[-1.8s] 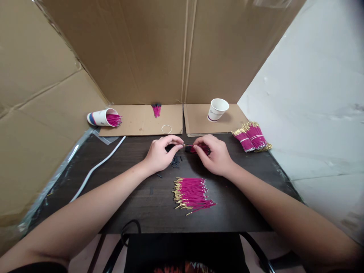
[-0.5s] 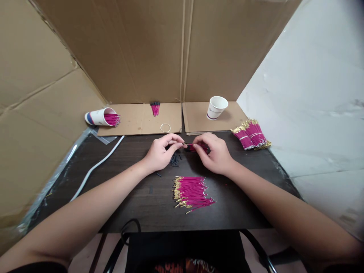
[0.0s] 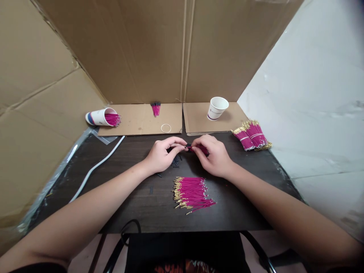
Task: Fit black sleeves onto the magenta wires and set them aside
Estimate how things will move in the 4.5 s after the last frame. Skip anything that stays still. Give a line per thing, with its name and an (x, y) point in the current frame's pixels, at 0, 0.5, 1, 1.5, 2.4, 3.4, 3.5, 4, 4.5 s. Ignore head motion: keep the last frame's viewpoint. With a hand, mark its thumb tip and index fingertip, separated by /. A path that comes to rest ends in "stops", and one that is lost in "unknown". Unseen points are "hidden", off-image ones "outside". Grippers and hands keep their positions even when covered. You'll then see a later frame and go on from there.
magenta wire with gold terminal: (191, 147) (191, 148) (190, 150) (191, 148) (191, 148) (193, 156) (193, 155) (193, 154) hidden
small black sleeve: (186, 146) (187, 147) (187, 149) (187, 148) (186, 148) (188, 154) (188, 153) (188, 152) hidden
left hand: (184, 147)/(186, 145) (184, 147)/(186, 146) (184, 147)/(186, 147) (185, 149)/(186, 148) (185, 148)/(185, 149) (178, 158)/(181, 155) (179, 159)/(181, 156) (180, 156)/(180, 156) (181, 154)/(179, 155)
right hand: (194, 148)/(193, 150) (193, 148)/(193, 150) (193, 150)/(191, 152) (193, 148)/(193, 150) (194, 148)/(193, 150) (197, 156)/(197, 157) (197, 156)/(197, 157) (196, 156)/(196, 156) (191, 180)/(193, 182)

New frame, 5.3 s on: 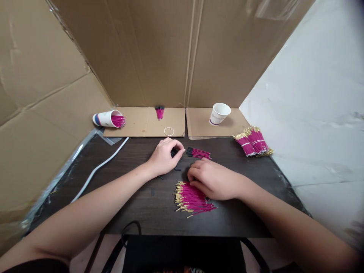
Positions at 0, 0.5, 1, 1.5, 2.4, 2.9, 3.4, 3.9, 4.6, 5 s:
magenta wire with gold terminal: hidden hidden (188, 181) (188, 180) (194, 148) (193, 149) stops
right hand: (192, 183)/(195, 185) (191, 183)/(194, 185) (191, 182)/(195, 185) (191, 182)/(194, 183) (197, 150)/(193, 150) (196, 150)/(193, 151) (194, 152)/(193, 152) (194, 152)/(192, 154) (194, 152)/(193, 152) (194, 153)/(193, 156)

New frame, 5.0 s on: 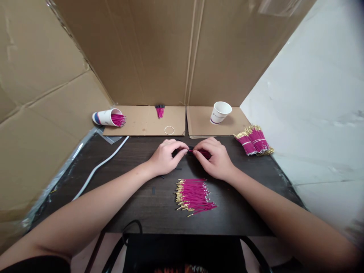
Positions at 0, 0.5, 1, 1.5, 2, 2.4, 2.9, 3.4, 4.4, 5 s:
magenta wire with gold terminal: (193, 150) (197, 158) (196, 156) hidden hidden hidden hidden hidden hidden hidden
small black sleeve: (189, 150) (192, 157) (191, 156) hidden hidden hidden hidden hidden hidden hidden
magenta wire with gold terminal: hidden hidden hidden hidden hidden hidden (189, 181) (188, 180) (201, 139) (197, 145)
left hand: (186, 151)/(187, 152) (179, 155)/(180, 155) (181, 158)/(180, 157) (182, 154)/(182, 155) (180, 152)/(181, 154) (180, 151)/(181, 154) (181, 151)/(181, 155) (180, 153)/(179, 155) (181, 150)/(181, 151) (180, 151)/(181, 153)
right hand: (195, 152)/(194, 155) (200, 159)/(201, 159) (200, 158)/(200, 157) (198, 178)/(199, 179) (199, 184)/(200, 185) (192, 180)/(195, 182) (191, 179)/(196, 182) (194, 183)/(194, 185) (205, 142)/(199, 142) (202, 144)/(197, 145)

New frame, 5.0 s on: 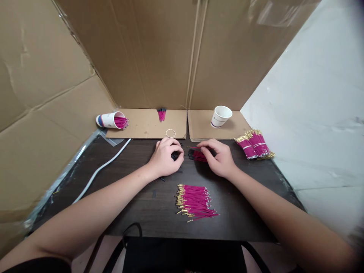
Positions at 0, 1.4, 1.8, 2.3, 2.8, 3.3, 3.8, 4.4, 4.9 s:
magenta wire with gold terminal: (198, 148) (198, 149) (197, 149) (196, 150) (195, 151) (195, 152) (195, 151) (194, 153) (199, 164)
small black sleeve: (183, 153) (185, 149) (186, 148) (187, 149) (189, 151) (189, 152) (190, 152) (189, 153) (192, 163)
left hand: (181, 155)/(183, 156) (183, 150)/(183, 151) (184, 150)/(186, 148) (185, 150)/(188, 151) (186, 152)/(189, 154) (186, 152)/(189, 154) (187, 153)/(189, 154) (187, 155)/(189, 154) (180, 162)/(180, 160)
right hand: (203, 148)/(198, 149) (203, 150)/(200, 149) (203, 150)/(200, 149) (202, 151)/(199, 150) (201, 152)/(198, 152) (201, 153)/(197, 154) (201, 153)/(196, 154) (198, 155)/(195, 155) (201, 165)/(202, 166)

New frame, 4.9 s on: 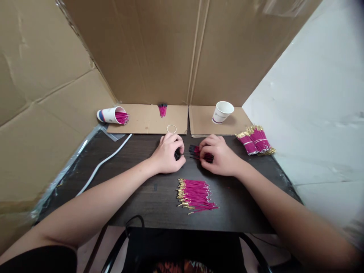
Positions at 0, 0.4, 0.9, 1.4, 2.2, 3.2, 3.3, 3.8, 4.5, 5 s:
magenta wire with gold terminal: hidden hidden hidden (191, 177) (198, 144) (198, 144) (198, 144) (196, 145) stops
small black sleeve: hidden hidden hidden hidden (186, 150) (188, 143) (188, 143) (190, 145) stops
left hand: (181, 156)/(181, 154) (180, 164)/(181, 158) (183, 161)/(181, 161) (186, 157)/(183, 155) (185, 152)/(185, 153) (185, 144)/(188, 144) (186, 144)/(188, 144) (186, 146)/(188, 147) (189, 149)/(191, 150) (189, 149)/(191, 150)
right hand: (202, 159)/(203, 161) (202, 157)/(203, 157) (197, 189)/(199, 188) (195, 178)/(197, 183) (201, 147)/(197, 146) (204, 144)/(199, 145) (204, 144)/(199, 145) (200, 147)/(198, 148) stops

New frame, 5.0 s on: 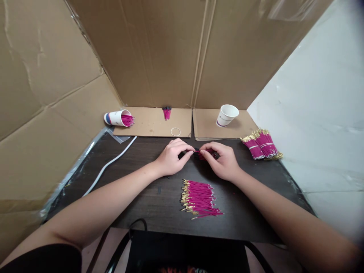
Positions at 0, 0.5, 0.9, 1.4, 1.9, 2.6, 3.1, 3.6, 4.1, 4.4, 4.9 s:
magenta wire with gold terminal: (199, 151) (199, 151) (199, 152) (198, 152) (198, 153) (201, 160) (200, 159) (200, 159) (201, 161) (201, 159) hidden
small black sleeve: (194, 151) (195, 151) (195, 152) (194, 152) (195, 153) (195, 159) (195, 159) (195, 159) (196, 159) (196, 157) hidden
left hand: (193, 153)/(195, 153) (193, 153)/(195, 153) (193, 153)/(195, 153) (193, 153)/(195, 154) (192, 155)/(195, 152) (192, 160)/(193, 156) (195, 158)/(195, 158) (195, 158)/(194, 159) (184, 158)/(184, 155) stops
right hand: (201, 151)/(200, 154) (201, 151)/(200, 154) (201, 151)/(200, 155) (200, 153)/(199, 155) (201, 154)/(200, 156) (204, 161)/(205, 163) (202, 160)/(203, 163) (202, 160)/(202, 162) (204, 161)/(204, 163) (203, 159)/(204, 160) (200, 188)/(201, 190)

